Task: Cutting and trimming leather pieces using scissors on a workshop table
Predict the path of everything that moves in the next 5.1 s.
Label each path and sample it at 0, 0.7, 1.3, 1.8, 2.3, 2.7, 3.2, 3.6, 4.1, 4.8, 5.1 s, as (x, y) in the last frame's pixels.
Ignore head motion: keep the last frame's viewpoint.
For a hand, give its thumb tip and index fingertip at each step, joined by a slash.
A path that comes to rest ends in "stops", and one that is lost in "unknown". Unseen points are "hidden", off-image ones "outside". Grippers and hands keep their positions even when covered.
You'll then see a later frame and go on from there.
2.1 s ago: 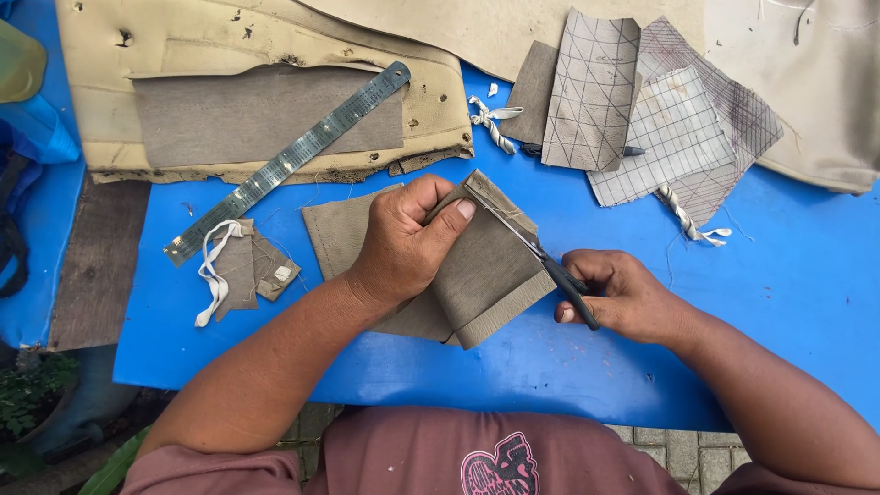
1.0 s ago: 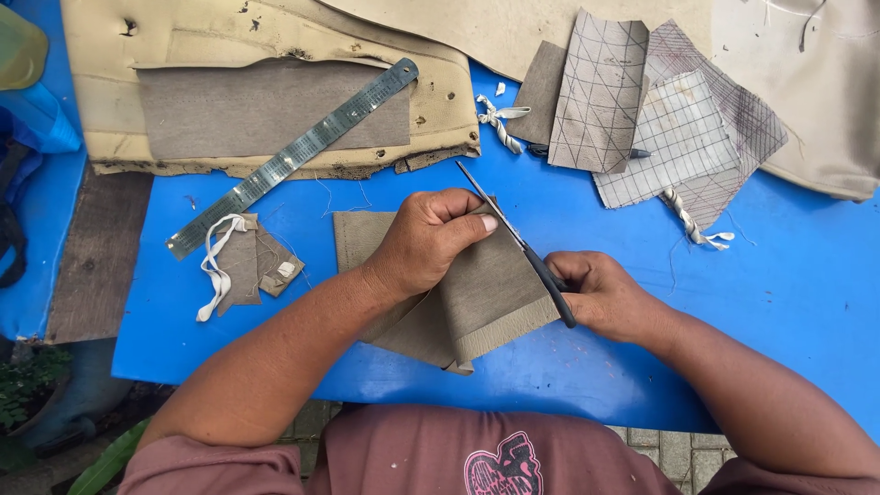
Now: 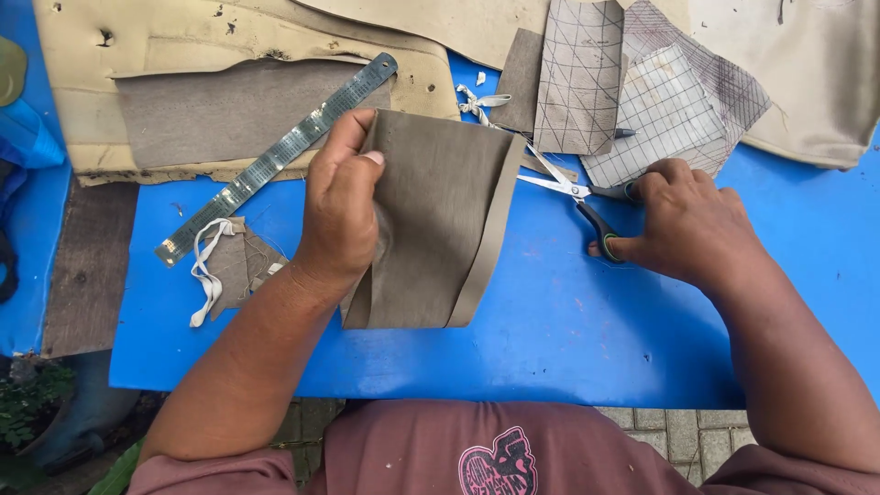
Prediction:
long taupe leather piece with folded edges: (429, 220) (513, 161) (447, 231) (510, 311) (444, 284) (439, 266) (444, 273) (419, 303) (439, 265) (445, 260) (445, 259)
scissors with black and green handles: (583, 197) (581, 199) (579, 202) (579, 202) (579, 202) (579, 202) (579, 204) (578, 198) (602, 220) (630, 269) (627, 275)
left hand: (372, 155)/(402, 137) (332, 109)/(336, 103) (417, 272)/(445, 242) (409, 264)/(412, 265) (464, 222)/(470, 175) (501, 190)/(493, 182) (497, 185)/(486, 187) (501, 280)/(485, 274) (502, 191)/(489, 200) (487, 172)/(446, 185) (489, 170)/(450, 186)
right hand: (597, 249)/(642, 204) (673, 185)/(695, 152) (551, 236)/(530, 219) (562, 282)/(537, 289) (542, 242)/(538, 209) (551, 283)/(548, 243) (620, 232)/(625, 208) (610, 250)/(621, 225) (641, 269)/(656, 253) (650, 353)/(643, 333) (645, 357)/(639, 337)

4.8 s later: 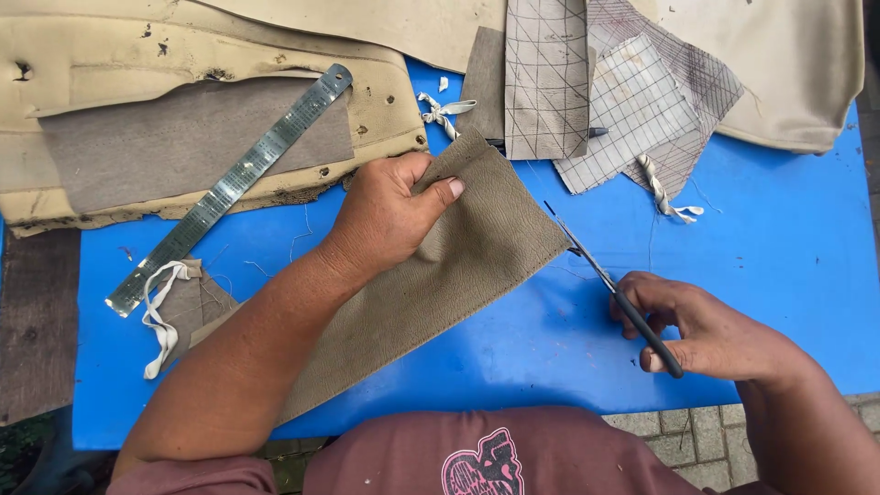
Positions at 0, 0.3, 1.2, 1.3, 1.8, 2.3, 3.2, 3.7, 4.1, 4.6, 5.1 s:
long taupe leather piece with folded edges: (419, 282) (419, 282) (395, 293) (388, 297) (443, 319) (424, 293) (407, 312) (402, 315) (390, 345) (405, 297) (451, 253)
scissors with black and green handles: (610, 286) (608, 295) (604, 262) (604, 272) (729, 203) (574, 249) (638, 324) (605, 263) (525, 219) (609, 192) (598, 164)
narrow taupe leather offcut strip: hidden hidden (586, 225) (565, 234) (698, 154) (521, 193) (494, 114) (495, 142) stops
left hand: (456, 185)/(414, 203) (458, 184)/(417, 205) (518, 304)/(517, 291) (505, 322)/(507, 301) (468, 257)/(468, 259) (440, 188)/(432, 204) (489, 129)/(477, 136) (414, 252)/(360, 230) (386, 284)/(390, 256) (417, 180)/(441, 153) (452, 135)/(449, 136)
right hand: (637, 364)/(629, 339) (632, 370)/(625, 343) (612, 330)/(604, 309) (615, 338)/(599, 314) (603, 267)/(632, 227) (565, 314)/(571, 298) (712, 398)/(630, 382) (627, 336)/(576, 312) (514, 278)/(512, 271) (546, 267)/(557, 232) (559, 228)/(575, 206)

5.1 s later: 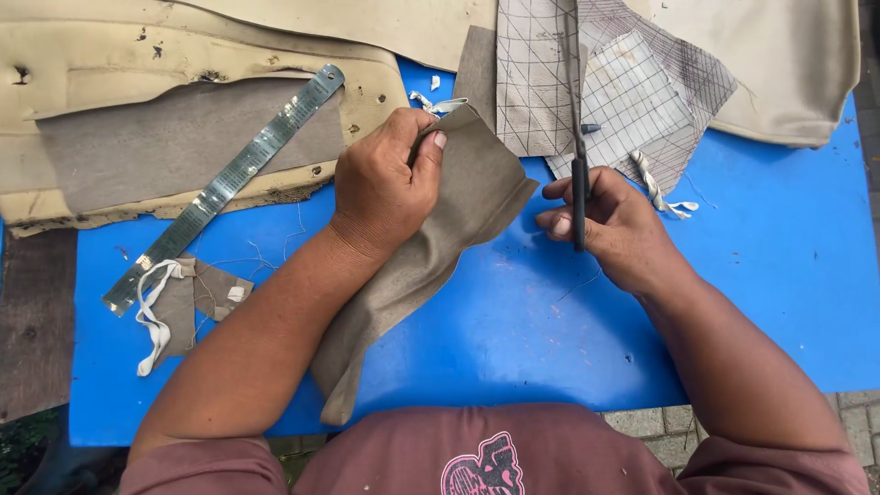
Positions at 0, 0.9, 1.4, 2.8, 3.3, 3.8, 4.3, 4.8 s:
long taupe leather piece with folded edges: (426, 247) (424, 260) (420, 232) (298, 228) (288, 223) (282, 235) (291, 239) (311, 225)
scissors with black and green handles: (579, 158) (580, 150) (588, 142) (542, 203) (505, 255) (504, 239) (513, 250) (520, 252)
left hand: (435, 132)/(432, 134) (448, 156)/(451, 137) (480, 273)/(491, 245) (432, 161)/(435, 185) (440, 171)/(423, 162) (459, 184)/(447, 174) (473, 199)/(466, 189) (492, 213)/(485, 202)
right hand: (547, 224)/(563, 202) (542, 209)/(564, 183) (553, 195)/(571, 173) (527, 275)/(517, 270) (497, 322)/(501, 324) (500, 306)/(504, 315) (504, 313)/(510, 334) (509, 315)/(508, 335)

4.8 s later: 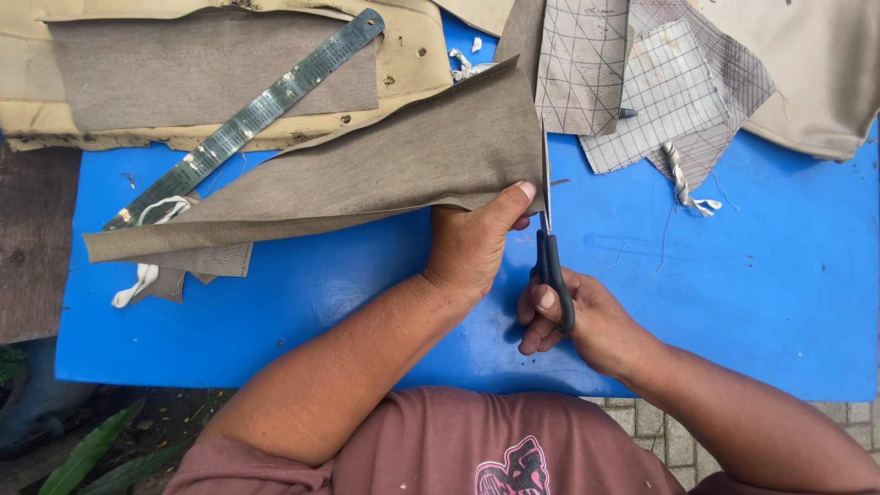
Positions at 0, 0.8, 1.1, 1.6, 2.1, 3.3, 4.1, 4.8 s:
long taupe leather piece with folded edges: (351, 172) (372, 168) (383, 173) (390, 180) (398, 184) (416, 225) (458, 247) (450, 255)
scissors with black and green handles: (547, 231) (558, 228) (563, 225) (570, 215) (579, 209) (595, 223) (582, 240) (576, 228)
left hand: (526, 187)/(519, 175) (540, 203)/(533, 197) (545, 208)/(539, 206) (544, 216)/(539, 210) (546, 231)/(545, 222) outside/(576, 457) (567, 162)/(554, 175) (553, 171)/(543, 181)
right hand: (530, 292)/(523, 313) (541, 285)/(535, 303) (543, 283)/(540, 300) (550, 275)/(546, 298) (555, 265)/(550, 284) (571, 289)/(580, 293) (560, 307)/(571, 309) (554, 293)/(567, 300)

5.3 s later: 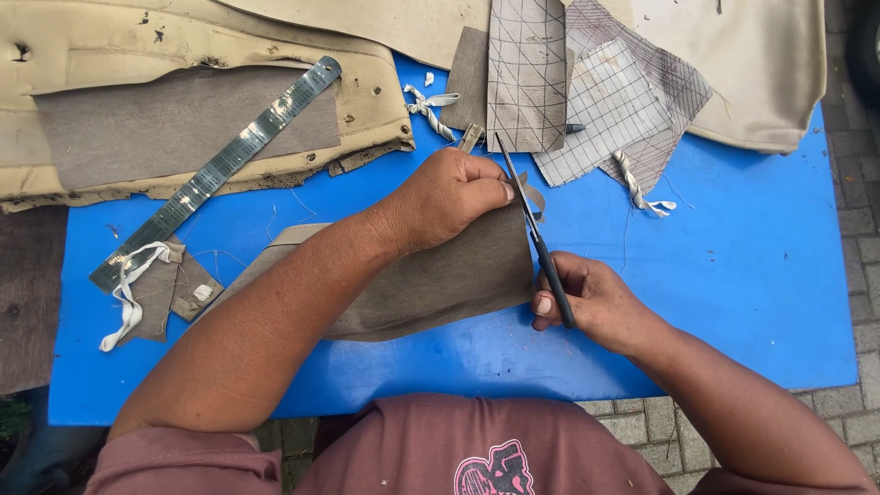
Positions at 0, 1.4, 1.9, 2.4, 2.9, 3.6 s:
long taupe leather piece with folded edges: (419, 278) hidden (565, 216) (691, 118) (449, 272) (453, 292)
scissors with black and green handles: (536, 237) (553, 116) (570, 125) (587, 134) stops
right hand: (525, 302)/(538, 305) (547, 160)/(545, 135) (464, 268)/(463, 223) (705, 210)/(700, 215) (517, 325)/(488, 294) (494, 265)/(501, 256)

